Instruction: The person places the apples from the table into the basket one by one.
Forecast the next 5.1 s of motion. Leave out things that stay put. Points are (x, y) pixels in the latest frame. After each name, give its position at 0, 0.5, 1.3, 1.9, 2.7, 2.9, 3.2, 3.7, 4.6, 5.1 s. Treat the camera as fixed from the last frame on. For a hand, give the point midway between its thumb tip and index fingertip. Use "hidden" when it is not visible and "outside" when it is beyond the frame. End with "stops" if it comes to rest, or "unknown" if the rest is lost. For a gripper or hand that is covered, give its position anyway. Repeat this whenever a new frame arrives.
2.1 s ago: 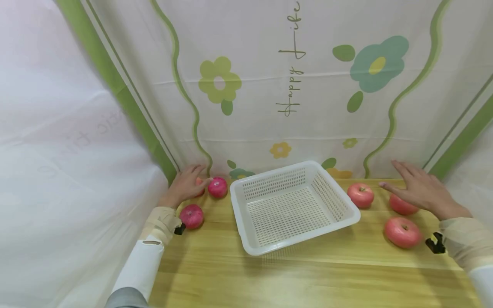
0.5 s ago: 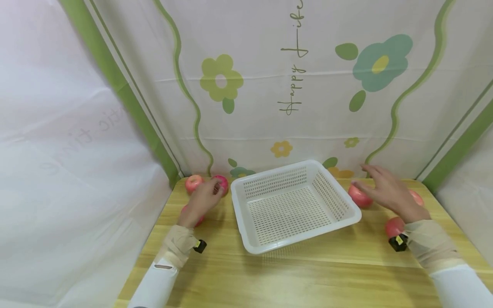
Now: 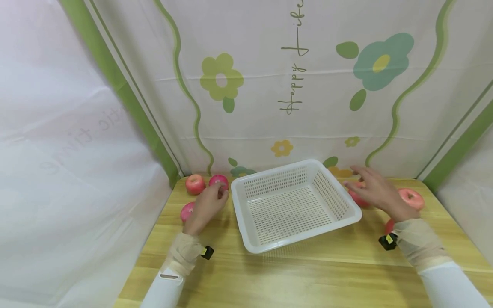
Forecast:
left hand: (227, 192) (231, 194) (238, 199) (241, 203) (237, 200) (238, 198) (238, 196) (238, 193) stops
right hand: (350, 176) (342, 178) (338, 183) (337, 184) (336, 184) (337, 185) (339, 186) (339, 188) (340, 196) (340, 197)

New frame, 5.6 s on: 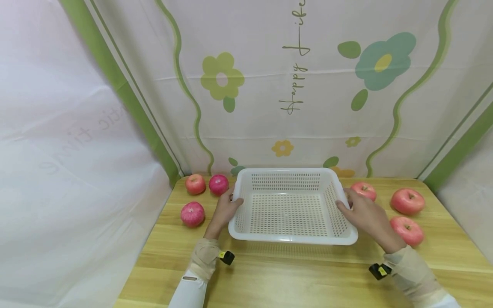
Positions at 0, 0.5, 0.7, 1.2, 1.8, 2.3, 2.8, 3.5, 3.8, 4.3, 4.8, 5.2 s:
right hand: (339, 198) (346, 195) (348, 191) (355, 184) (359, 180) (360, 180) (360, 185) (361, 188) stops

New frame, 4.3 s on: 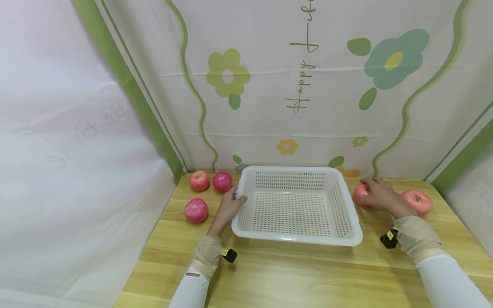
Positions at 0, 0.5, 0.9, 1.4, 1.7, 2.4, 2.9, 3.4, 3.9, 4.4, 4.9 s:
red apple: (366, 194) (366, 195) (366, 194) (365, 194) (365, 194) (365, 193) (367, 190) (367, 188) (365, 185) (363, 182) (362, 179)
right hand: (364, 192) (364, 192) (364, 192) (363, 191) (363, 191) (363, 190) (364, 188) (364, 186) (363, 183) (360, 181) (360, 178)

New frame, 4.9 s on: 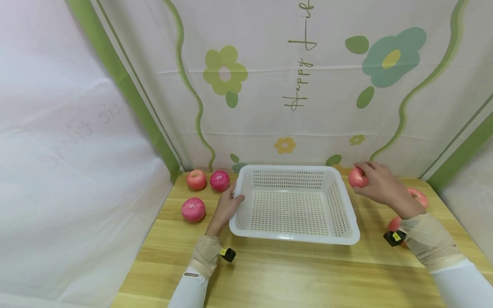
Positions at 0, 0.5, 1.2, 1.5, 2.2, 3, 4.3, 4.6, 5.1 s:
red apple: (360, 178) (356, 176) (351, 173) (349, 172) (342, 171) (335, 170) (320, 171) (318, 172) (313, 172)
right hand: (357, 177) (354, 174) (348, 172) (346, 170) (339, 170) (332, 170) (316, 171) (314, 172) (309, 173)

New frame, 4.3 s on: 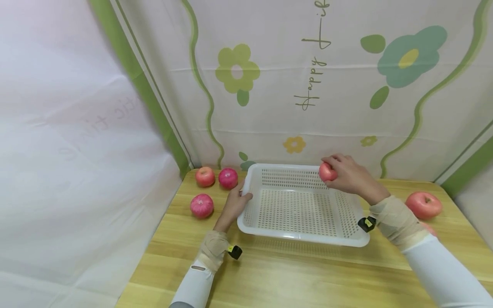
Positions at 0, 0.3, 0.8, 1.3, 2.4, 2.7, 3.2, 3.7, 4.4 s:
red apple: (330, 172) (328, 173) (323, 173) (317, 174) (305, 176) (300, 176) (294, 177) (288, 178) (282, 180)
right hand: (326, 172) (324, 173) (318, 173) (313, 174) (300, 177) (295, 178) (289, 179) (283, 180) (276, 181)

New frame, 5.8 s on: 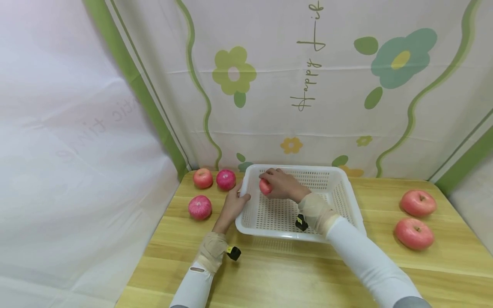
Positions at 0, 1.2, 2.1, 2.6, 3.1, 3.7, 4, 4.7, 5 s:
right hand: (263, 187) (260, 192) (259, 193) (260, 193) (261, 193) (262, 192) (262, 190) (270, 187) (274, 185)

